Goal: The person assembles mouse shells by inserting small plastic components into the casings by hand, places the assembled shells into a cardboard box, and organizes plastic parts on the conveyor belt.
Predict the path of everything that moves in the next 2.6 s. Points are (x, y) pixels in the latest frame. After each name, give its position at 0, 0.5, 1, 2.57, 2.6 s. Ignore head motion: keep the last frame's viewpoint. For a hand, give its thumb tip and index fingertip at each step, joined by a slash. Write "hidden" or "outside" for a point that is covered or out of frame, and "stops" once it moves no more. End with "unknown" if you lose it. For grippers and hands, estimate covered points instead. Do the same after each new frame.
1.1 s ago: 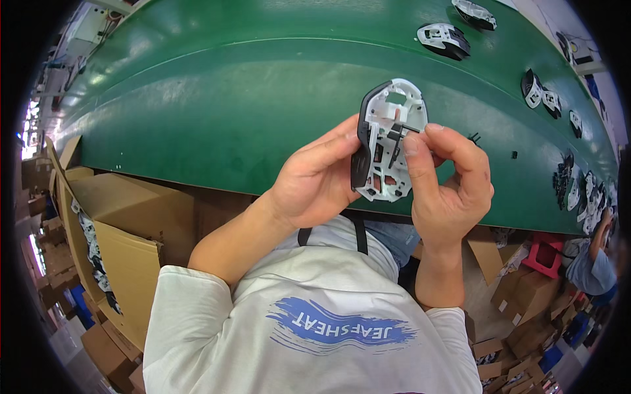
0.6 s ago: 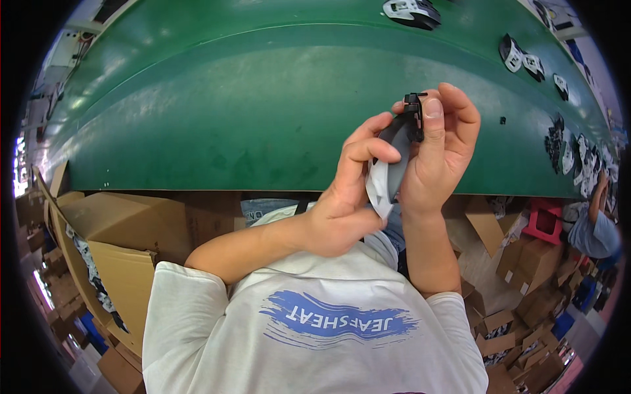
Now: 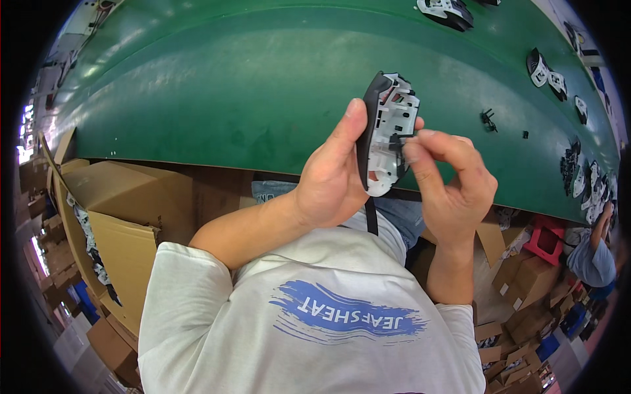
white and black mouse shell: (386, 133) (398, 158) (396, 160) (404, 147) (403, 147)
small black plastic insert: (398, 151) (402, 151) (398, 165) (403, 144) (403, 145)
left hand: (345, 99)/(402, 96) (371, 119)/(418, 123) (375, 120)/(409, 108) (386, 162)/(397, 121) (385, 161)/(396, 121)
right hand: (406, 146)/(423, 137) (410, 151)/(412, 145) (413, 161)/(409, 153) (414, 167)/(448, 125) (411, 166)/(446, 124)

